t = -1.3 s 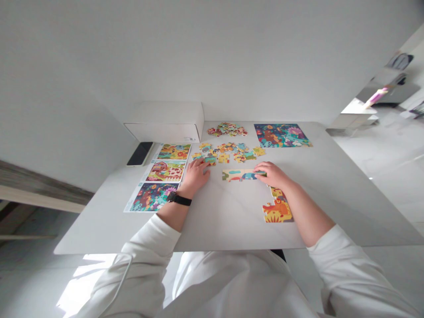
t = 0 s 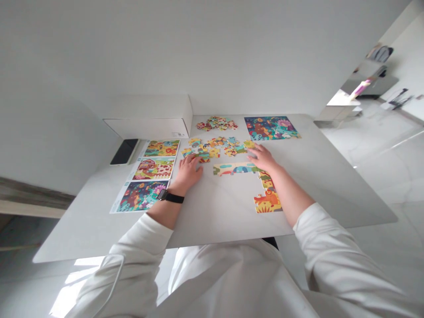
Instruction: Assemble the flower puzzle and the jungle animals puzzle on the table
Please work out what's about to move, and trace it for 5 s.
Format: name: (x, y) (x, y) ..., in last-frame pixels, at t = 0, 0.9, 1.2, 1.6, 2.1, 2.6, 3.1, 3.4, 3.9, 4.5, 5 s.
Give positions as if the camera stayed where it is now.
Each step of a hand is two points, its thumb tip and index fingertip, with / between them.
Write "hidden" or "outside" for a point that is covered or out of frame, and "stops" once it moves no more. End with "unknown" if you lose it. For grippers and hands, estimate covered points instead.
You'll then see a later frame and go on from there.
yellow puzzle piece with green patch: (249, 144) (256, 152) (256, 152) (256, 149) (233, 164) (230, 169) (234, 171) (239, 179) (251, 204) stops
left hand: (200, 167)/(202, 157) (201, 166)/(202, 156) (200, 166)/(202, 156) (202, 166)/(203, 155) (232, 171)/(226, 167) (232, 171)/(225, 175) (232, 180)/(233, 169) (235, 188)/(239, 177) (247, 213)/(253, 202) (248, 214)/(252, 203) (246, 212)/(253, 206)
right hand: (247, 157)/(246, 149) (263, 154)/(264, 148) (260, 156)/(260, 152) (260, 152)/(262, 151) (238, 166)/(241, 164) (235, 169)/(236, 166) (238, 171)/(238, 169) (241, 178)/(240, 176) (270, 184)/(268, 183) (269, 193)/(267, 191) (257, 202)/(257, 198)

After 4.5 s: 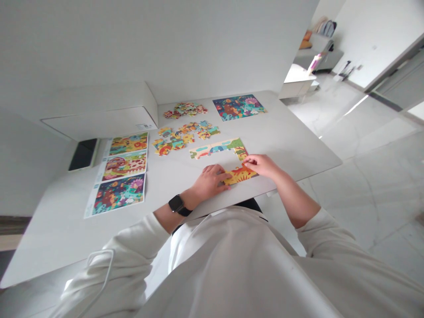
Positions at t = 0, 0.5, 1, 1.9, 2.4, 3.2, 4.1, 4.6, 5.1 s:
left hand: (230, 188)/(232, 178) (227, 186)/(233, 180) (221, 173)/(224, 171) (169, 152)/(165, 142) (175, 156)/(174, 147) (165, 155)/(161, 142) (223, 183)/(228, 179) (222, 184)/(228, 177) (222, 183)/(227, 172)
right hand: (245, 165)/(243, 165) (236, 176)/(235, 172) (227, 163)/(228, 162) (221, 151)/(217, 149) (225, 152)/(219, 149) (230, 148)/(224, 145) stops

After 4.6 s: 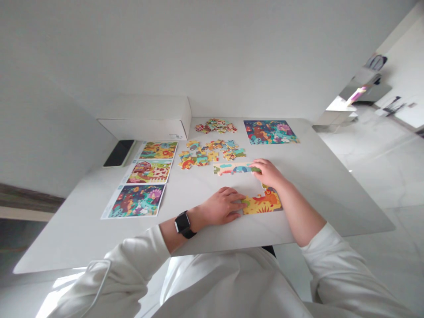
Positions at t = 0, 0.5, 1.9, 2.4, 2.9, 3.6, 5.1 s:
left hand: (240, 216)/(247, 208) (239, 215)/(247, 203) (220, 183)/(225, 172) (220, 184)/(224, 173) (203, 172)/(203, 161) (203, 174)/(205, 168) (188, 172)/(187, 163)
right hand: (254, 172)/(248, 167) (255, 172)/(248, 167) (262, 164)/(254, 160) (257, 166)/(252, 164) (255, 167)/(252, 167) stops

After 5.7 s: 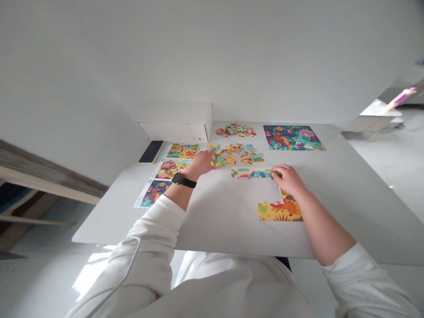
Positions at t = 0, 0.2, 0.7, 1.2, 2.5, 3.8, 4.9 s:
yellow and green puzzle piece: (210, 157) (212, 157) (234, 168) (248, 181) (254, 211) stops
left hand: (213, 167)/(217, 156) (213, 168)/(216, 159) (231, 169)/(227, 174) (245, 186)/(240, 186) (250, 220)/(255, 211) (250, 218)/(255, 212) (240, 194)/(243, 181)
right hand: (273, 173)/(269, 173) (273, 173)/(269, 173) (274, 171)/(270, 171) (258, 179)/(255, 172) (262, 175)/(260, 176) (258, 202)/(262, 200) (259, 198)/(262, 199)

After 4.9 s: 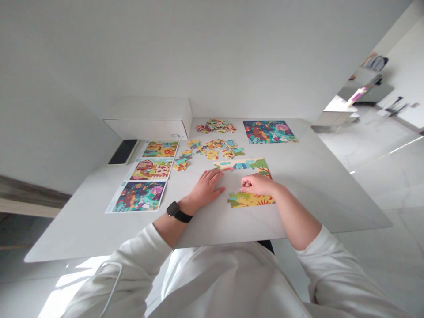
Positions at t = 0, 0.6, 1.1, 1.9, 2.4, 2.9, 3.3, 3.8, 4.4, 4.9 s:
blue and green puzzle piece: (238, 151) (238, 151) (240, 151) (226, 176) (225, 178) (226, 178) (231, 180) (228, 184) (230, 199) (230, 201)
left hand: (223, 188)/(225, 176) (214, 175)/(215, 163) (211, 174)/(213, 161) (227, 181)/(222, 175) (224, 177)/(218, 179) (223, 176)/(219, 179) (222, 182)/(223, 167) (227, 190)/(231, 179) (225, 207)/(231, 202) (224, 210)/(230, 206)
right hand: (240, 191)/(244, 191) (246, 153)/(244, 149) (243, 155)/(244, 147) (230, 175)/(229, 172) (232, 173)/(232, 172) (230, 175)/(231, 173) (232, 175)/(233, 172) (231, 176)/(232, 174) (234, 173)/(235, 175) (234, 173)/(235, 175)

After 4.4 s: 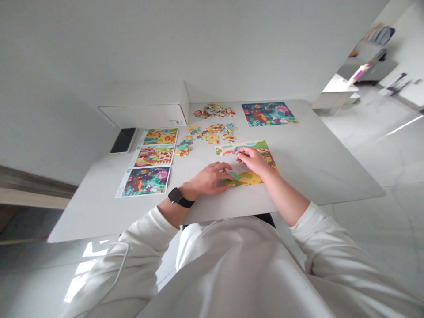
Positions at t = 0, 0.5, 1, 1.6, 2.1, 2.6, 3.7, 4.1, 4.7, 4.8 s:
teal, green and orange puzzle piece: (182, 149) (182, 149) (182, 149) (182, 149) (182, 149) (182, 151) (213, 155) (223, 159) stops
left hand: (229, 187)/(234, 181) (228, 189)/(233, 186) (227, 188)/(231, 185) (228, 186)/(234, 181) (203, 149)/(203, 157) (179, 149)/(174, 144) (209, 152)/(203, 146) (212, 150)/(211, 148) (217, 154)/(213, 161) (216, 153)/(213, 161)
right hand: (236, 154)/(236, 156) (235, 155)/(236, 157) (235, 156)/(235, 158) (234, 158)/(234, 159) (233, 158)/(233, 159) (234, 160)/(233, 161) (227, 163)/(227, 164) (226, 163)/(232, 169) stops

